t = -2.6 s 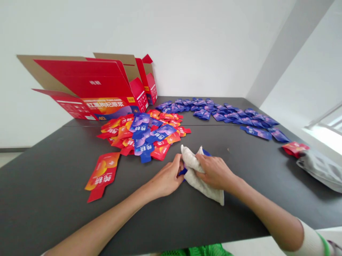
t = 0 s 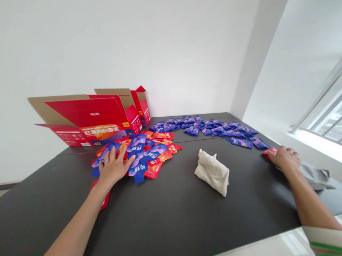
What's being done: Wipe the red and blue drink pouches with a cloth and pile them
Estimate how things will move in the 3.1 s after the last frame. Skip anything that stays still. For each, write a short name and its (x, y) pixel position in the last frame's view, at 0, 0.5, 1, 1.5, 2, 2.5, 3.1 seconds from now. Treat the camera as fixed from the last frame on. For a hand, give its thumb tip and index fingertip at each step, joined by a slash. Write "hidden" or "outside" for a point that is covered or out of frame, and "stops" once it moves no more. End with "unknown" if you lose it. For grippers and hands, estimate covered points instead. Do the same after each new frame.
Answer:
white cloth: (212, 172) (212, 172) (212, 172) (212, 172) (211, 176) (213, 174) (190, 181)
blue drink pouch: (106, 156) (101, 160) (100, 162) (104, 159) stops
red drink pouch: (270, 153) (259, 156) (237, 162) (174, 180) (171, 176) (178, 179) (173, 190)
left hand: (134, 158)/(124, 147) (132, 155)/(120, 146) (133, 152)/(125, 142) (174, 183)/(180, 174) (168, 178)/(175, 173) (174, 191)/(175, 171) (179, 191)/(180, 181)

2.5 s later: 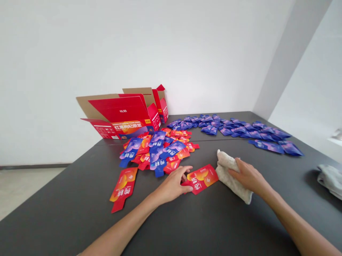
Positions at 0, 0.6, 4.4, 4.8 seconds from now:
white cloth: (233, 177) (208, 181) (221, 176) (213, 176)
red drink pouch: (201, 178) (197, 188) (196, 188) (197, 184)
left hand: (193, 189)/(193, 169) (198, 190)/(199, 180) (200, 192)/(197, 180) (198, 188)/(197, 179)
right hand: (230, 170)/(233, 167) (208, 176)/(211, 172) (211, 176)/(218, 174) (208, 176)/(213, 172)

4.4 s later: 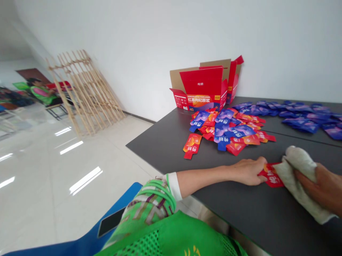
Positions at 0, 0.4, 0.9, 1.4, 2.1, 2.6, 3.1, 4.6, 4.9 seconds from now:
white cloth: (302, 183) (288, 177) (277, 180) (286, 174) (287, 177) (276, 186) (301, 179) (310, 186) (310, 186)
blue drink pouch: (199, 119) (199, 119) (199, 119) (199, 119) (199, 119) (199, 119) (199, 119) (187, 129) (184, 135)
red drink pouch: (274, 175) (264, 172) (255, 168) (264, 171) (264, 172) (283, 165) (272, 169) (201, 113) (200, 114)
blue drink pouch: (302, 124) (302, 124) (302, 124) (302, 124) (302, 124) (302, 124) (302, 124) outside outside
left hand: (269, 182)/(266, 170) (268, 178)/(267, 168) (270, 177)/(269, 170) (268, 177)/(269, 170) (268, 178)/(269, 169) (267, 178)/(270, 169) (271, 174)/(272, 167) (218, 122)/(210, 111) (218, 124)/(210, 114)
right hand: (287, 176)/(298, 179) (286, 173)/(294, 173) (284, 172)/(292, 171) (287, 169)/(294, 170) (287, 171)/(294, 172) (283, 173)/(288, 171) (304, 170)/(313, 174) outside outside

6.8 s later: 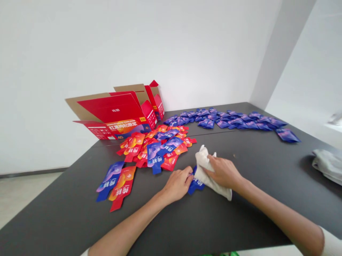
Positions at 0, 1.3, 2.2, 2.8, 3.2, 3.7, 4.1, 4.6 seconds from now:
white cloth: (211, 174) (207, 172) (206, 188) (207, 184) (206, 187) (212, 175) (226, 168) (226, 170)
blue drink pouch: (197, 181) (200, 180) (196, 180) (194, 184) (194, 185) (201, 181) (198, 168) (135, 141)
left hand: (192, 176)/(193, 177) (194, 177)/(194, 177) (194, 178)/(196, 175) (194, 177)/(196, 176) (194, 176)/(195, 177) (195, 177)/(194, 178) (189, 169)/(188, 173) (130, 150)/(125, 147)
right hand: (204, 170)/(206, 164) (205, 168)/(207, 163) (204, 175)/(205, 168) (205, 174)/(206, 167) (204, 174)/(205, 167) (206, 171)/(209, 165) (220, 159)/(226, 157) (219, 162)/(225, 160)

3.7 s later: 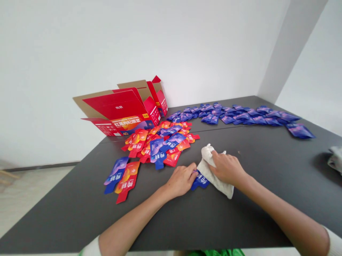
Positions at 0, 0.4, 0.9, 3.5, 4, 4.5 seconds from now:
white cloth: (215, 172) (230, 165) (229, 168) (232, 175) (224, 170) (228, 165)
blue drink pouch: (202, 178) (200, 166) (139, 138) (145, 146) stops
blue drink pouch: hidden hidden hidden (203, 175) (190, 173) (199, 171)
left hand: (196, 174)/(196, 175) (190, 167)/(189, 170) (133, 147)/(128, 144) (185, 171)/(186, 151) (188, 170)/(184, 174) (195, 186)/(192, 172)
right hand: (208, 169)/(211, 162) (223, 156)/(229, 154) (222, 159)/(228, 157) (212, 173)/(208, 159) (214, 160)/(216, 149) (218, 157)/(222, 156)

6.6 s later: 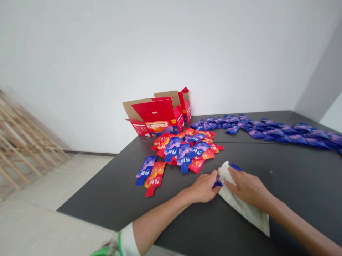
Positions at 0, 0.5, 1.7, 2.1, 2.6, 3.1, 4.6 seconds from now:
white cloth: (242, 199) (246, 192) (246, 201) (248, 196) (244, 210) (244, 188) (242, 203)
blue drink pouch: (224, 177) (224, 179) (226, 177) (226, 178) (232, 176) (223, 176) (231, 175)

